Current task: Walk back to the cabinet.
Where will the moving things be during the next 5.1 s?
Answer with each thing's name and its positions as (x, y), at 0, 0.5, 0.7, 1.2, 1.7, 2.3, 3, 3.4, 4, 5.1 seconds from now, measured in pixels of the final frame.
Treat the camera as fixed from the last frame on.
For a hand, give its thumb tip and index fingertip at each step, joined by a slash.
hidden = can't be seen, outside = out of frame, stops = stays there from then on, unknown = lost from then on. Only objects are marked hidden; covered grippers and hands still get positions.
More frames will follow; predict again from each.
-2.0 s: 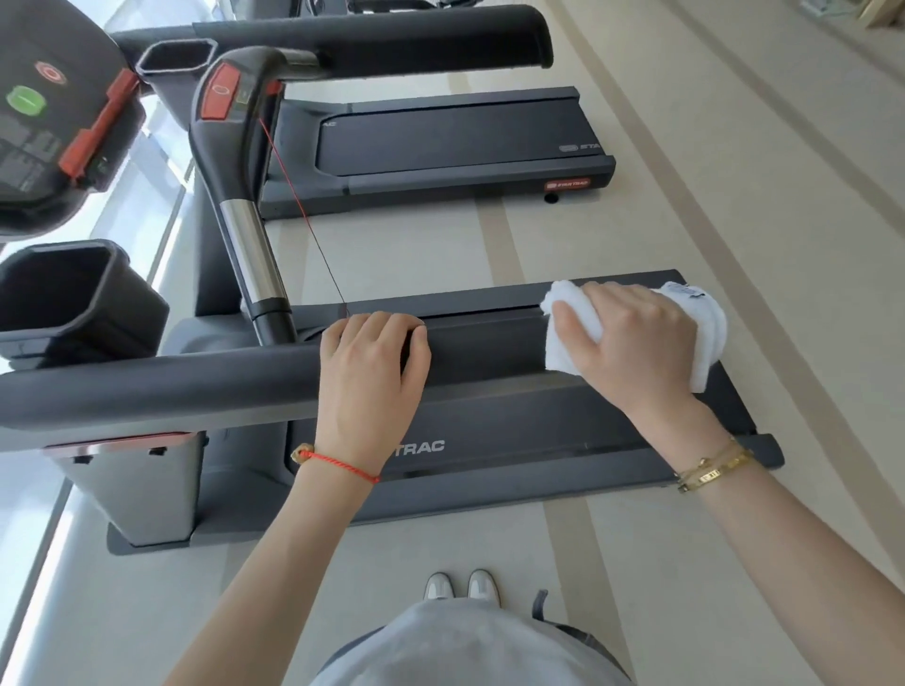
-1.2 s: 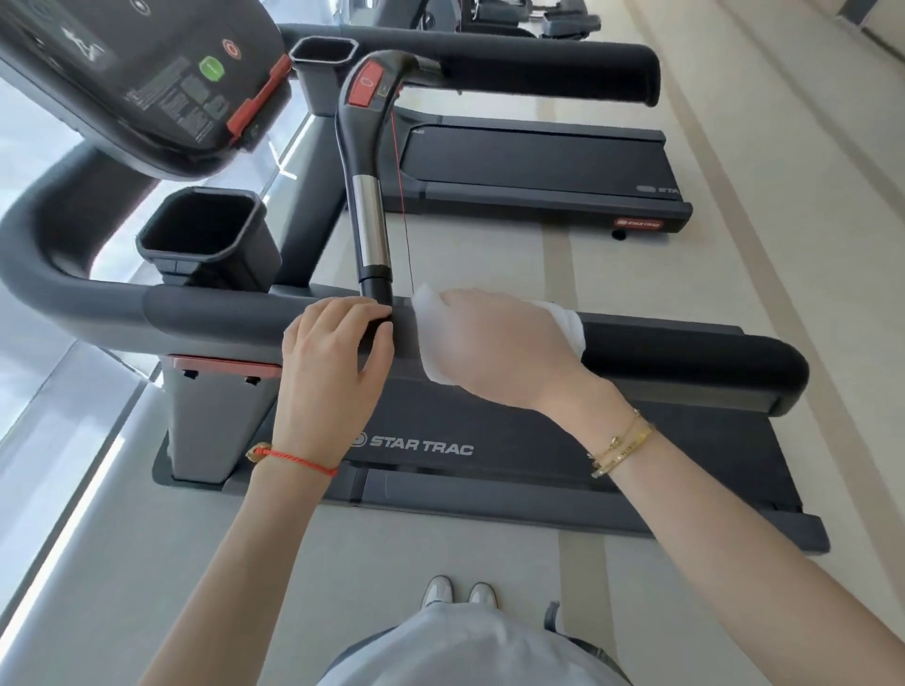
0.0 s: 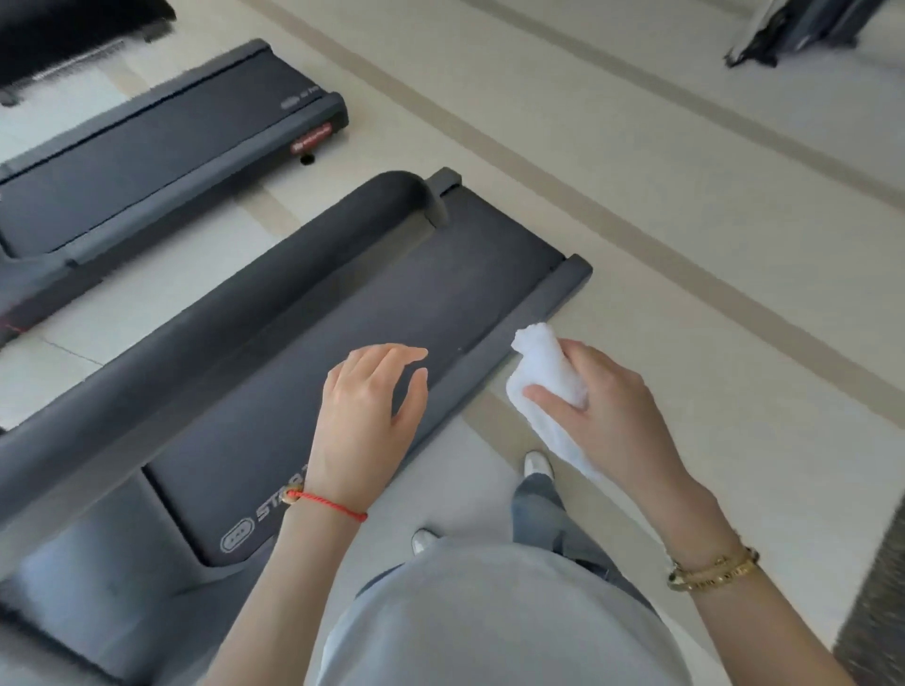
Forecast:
white towel: (552, 393) (776, 311) (834, 263) (857, 143) (865, 25) outside outside outside outside outside
left hand: (413, 378)/(417, 362) (638, 259)/(641, 248) (694, 221)/(697, 214) (745, 101)/(748, 97) outside outside outside outside outside outside
right hand: (531, 382)/(539, 353) (763, 297)/(764, 279) (825, 247)/(825, 236) (849, 127)/(854, 123) (860, 12)/(865, 10) outside outside outside outside outside

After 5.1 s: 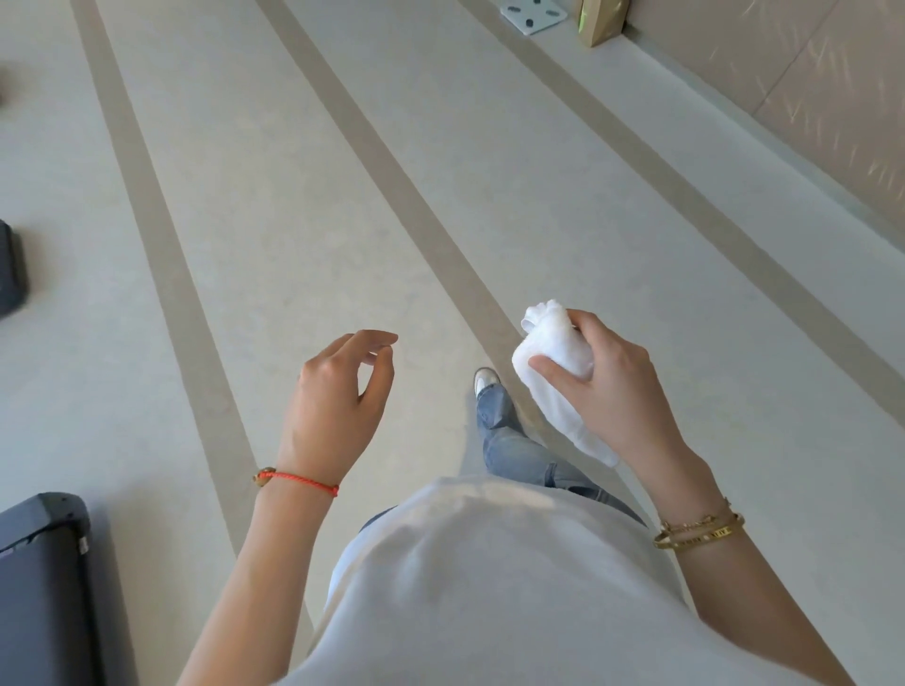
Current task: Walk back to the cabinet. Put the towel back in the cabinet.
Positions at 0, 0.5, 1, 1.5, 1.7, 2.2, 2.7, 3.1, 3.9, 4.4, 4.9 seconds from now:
white towel: (556, 371) (507, 95) outside outside outside outside outside outside outside outside outside
left hand: (379, 354)/(393, 343) (361, 104)/(372, 99) outside outside outside outside outside outside outside outside outside
right hand: (536, 357)/(551, 322) (493, 83)/(500, 65) outside outside outside outside outside outside outside outside outside

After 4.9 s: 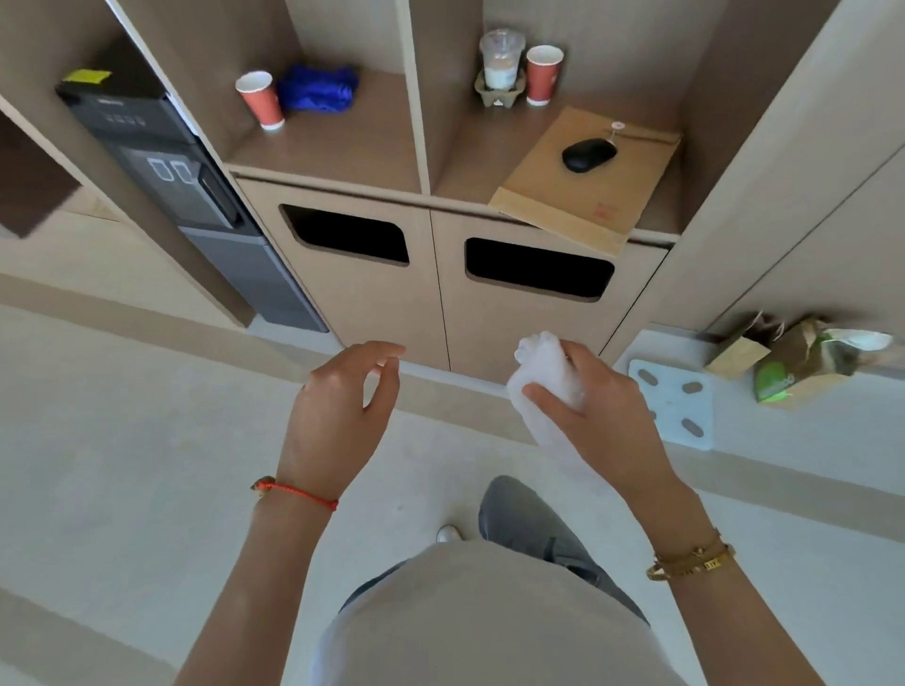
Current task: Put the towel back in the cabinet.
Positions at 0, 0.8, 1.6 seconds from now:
white towel: (549, 397) (571, 223) (475, 133)
left hand: (387, 366)/(398, 350) (460, 194)/(468, 184) (420, 131)/(430, 127)
right hand: (530, 384)/(543, 347) (555, 205)/(573, 180) (462, 118)/(480, 107)

